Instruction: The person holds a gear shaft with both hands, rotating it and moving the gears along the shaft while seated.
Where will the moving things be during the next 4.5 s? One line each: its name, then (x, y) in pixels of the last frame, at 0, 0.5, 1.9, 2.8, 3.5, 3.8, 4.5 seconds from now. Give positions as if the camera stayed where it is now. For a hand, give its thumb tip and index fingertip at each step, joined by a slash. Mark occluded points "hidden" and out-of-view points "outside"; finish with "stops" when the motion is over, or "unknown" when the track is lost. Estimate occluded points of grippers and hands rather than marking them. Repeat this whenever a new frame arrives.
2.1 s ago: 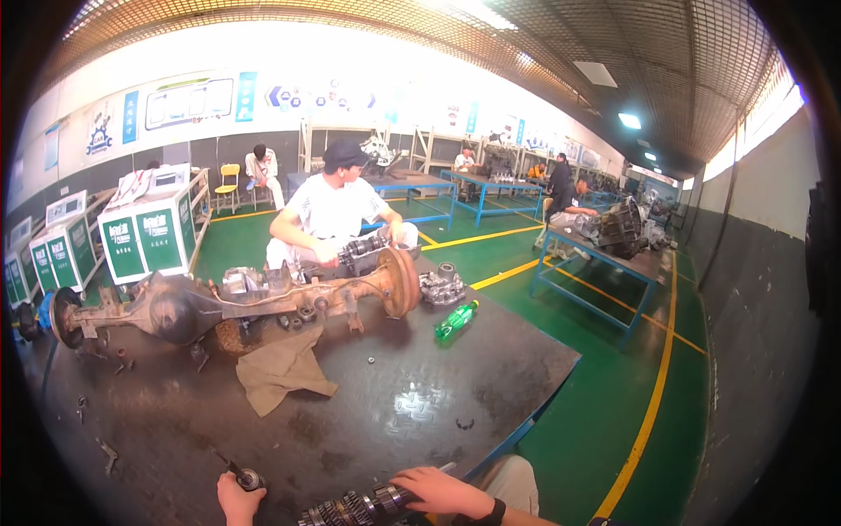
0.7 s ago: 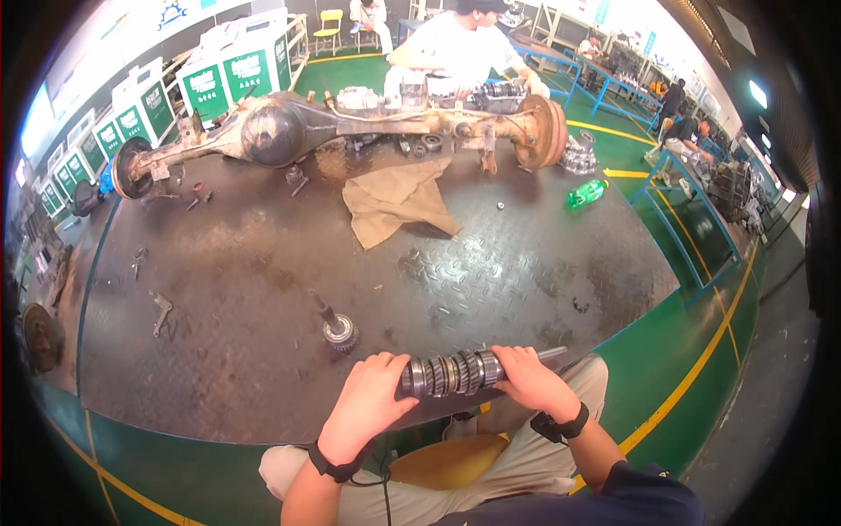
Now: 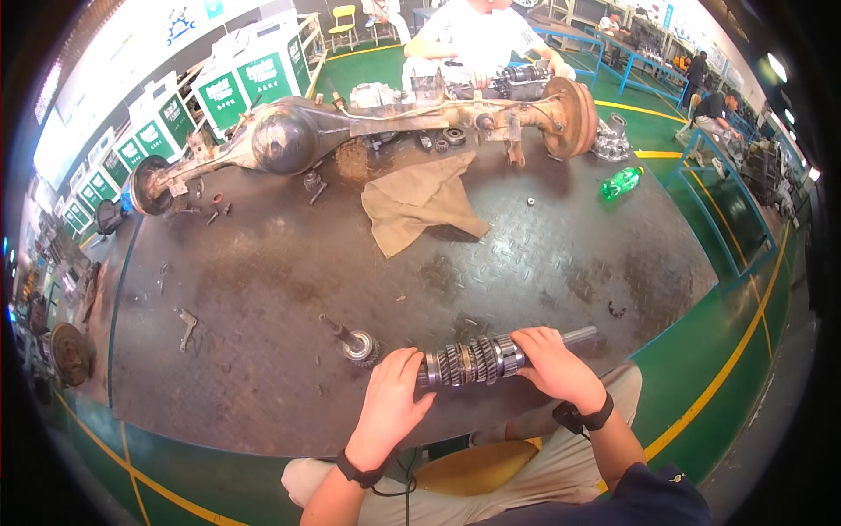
long steel gear shaft with gears: (478, 360) (481, 371) (488, 365) (496, 373) (499, 371) (505, 367) (500, 359)
left hand: (430, 392)/(422, 351) (438, 408)/(434, 362) (467, 391)/(455, 349) (467, 400)/(463, 358) (462, 401)/(465, 361) (462, 397)/(465, 358) (462, 389)/(466, 352)
right hand: (519, 369)/(511, 335) (523, 377)/(512, 343) (510, 388)/(503, 331) (518, 388)/(510, 345) (555, 368)/(543, 336) (584, 350)/(579, 313) (545, 362)/(529, 323)

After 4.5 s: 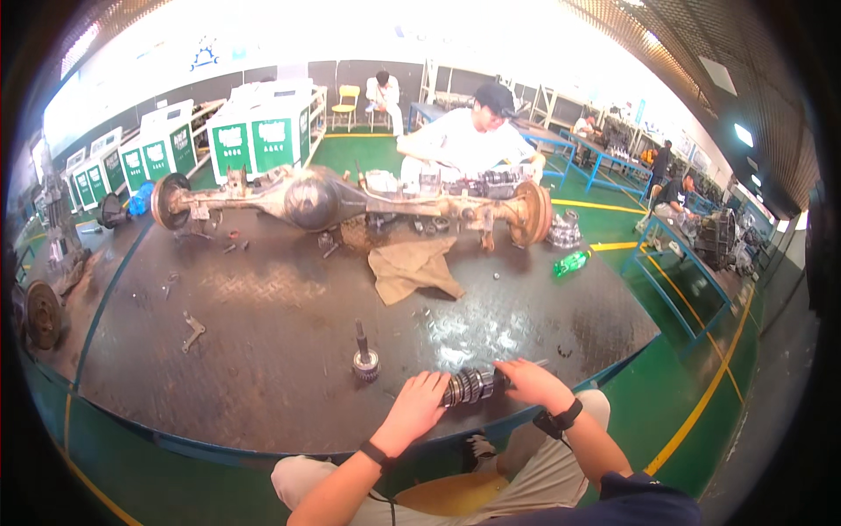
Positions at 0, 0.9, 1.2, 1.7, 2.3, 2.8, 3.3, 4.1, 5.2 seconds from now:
long steel gear shaft with gears: (473, 384) (452, 385) (455, 385) (454, 384) (455, 388) (457, 391) (455, 387) (456, 388) (463, 391)
left hand: (443, 406)/(448, 373) (408, 417)/(408, 375) (405, 408)/(407, 379) (393, 404)/(396, 384) (393, 405)/(393, 390) stops
right hand: (509, 391)/(495, 360) (505, 382)/(496, 362) (503, 383)/(495, 364) (493, 389)/(483, 366) (484, 396)/(473, 371) (486, 398)/(474, 376) (482, 393)/(473, 368) (480, 397)/(471, 372) (482, 399)/(472, 376)

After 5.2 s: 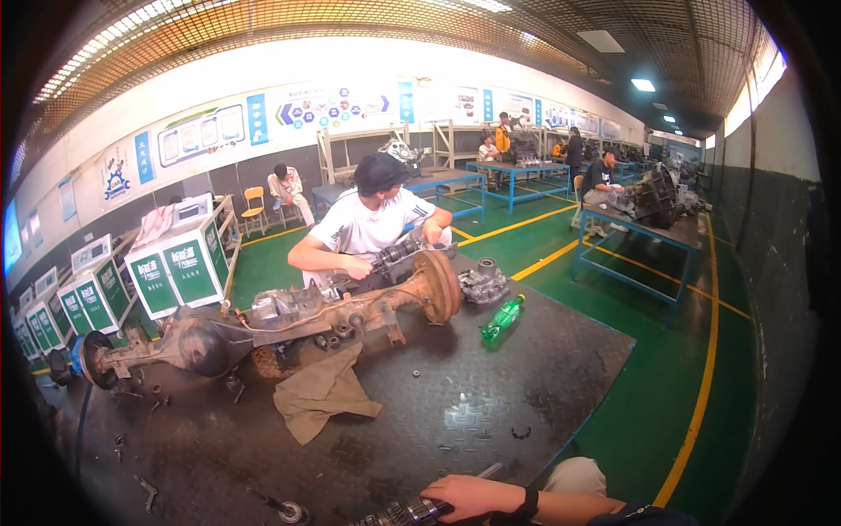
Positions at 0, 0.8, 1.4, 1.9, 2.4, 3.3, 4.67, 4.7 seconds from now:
right hand: (439, 513)/(420, 493) (486, 488)/(467, 472) (465, 502)/(446, 487) (451, 507)/(434, 490) (438, 515)/(418, 493) (438, 520)/(422, 497) (464, 499)/(443, 469) (463, 499)/(440, 468)

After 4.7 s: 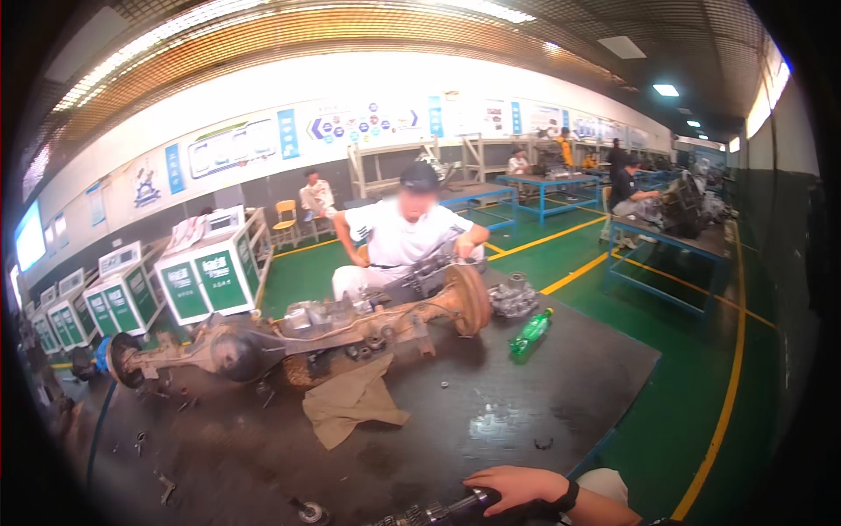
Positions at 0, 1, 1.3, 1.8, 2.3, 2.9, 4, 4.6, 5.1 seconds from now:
long steel gear shaft with gears: (420, 517) (438, 509) (439, 511) (443, 512) (452, 515) (438, 512) stops
right hand: (481, 507)/(462, 476) (448, 513)/(444, 496) (453, 519)/(446, 501) outside/(446, 503) outside/(445, 510) outside/(443, 502) stops

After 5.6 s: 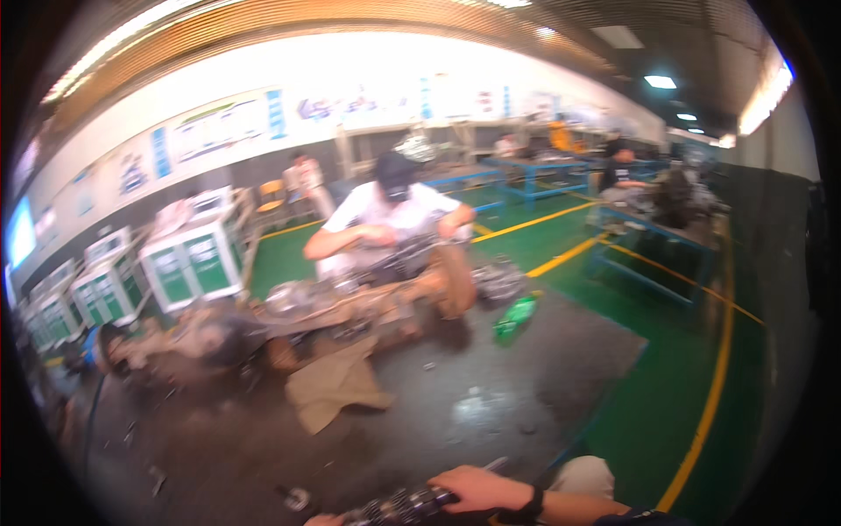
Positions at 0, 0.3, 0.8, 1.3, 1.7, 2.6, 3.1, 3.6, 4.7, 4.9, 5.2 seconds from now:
right hand: (443, 502)/(430, 479) (479, 486)/(466, 466) (450, 507)/(433, 476) (442, 503)/(424, 480) (443, 502)/(423, 478) (449, 498)/(427, 478) (437, 500)/(422, 479) (460, 490)/(438, 467) (435, 504)/(419, 476) stops

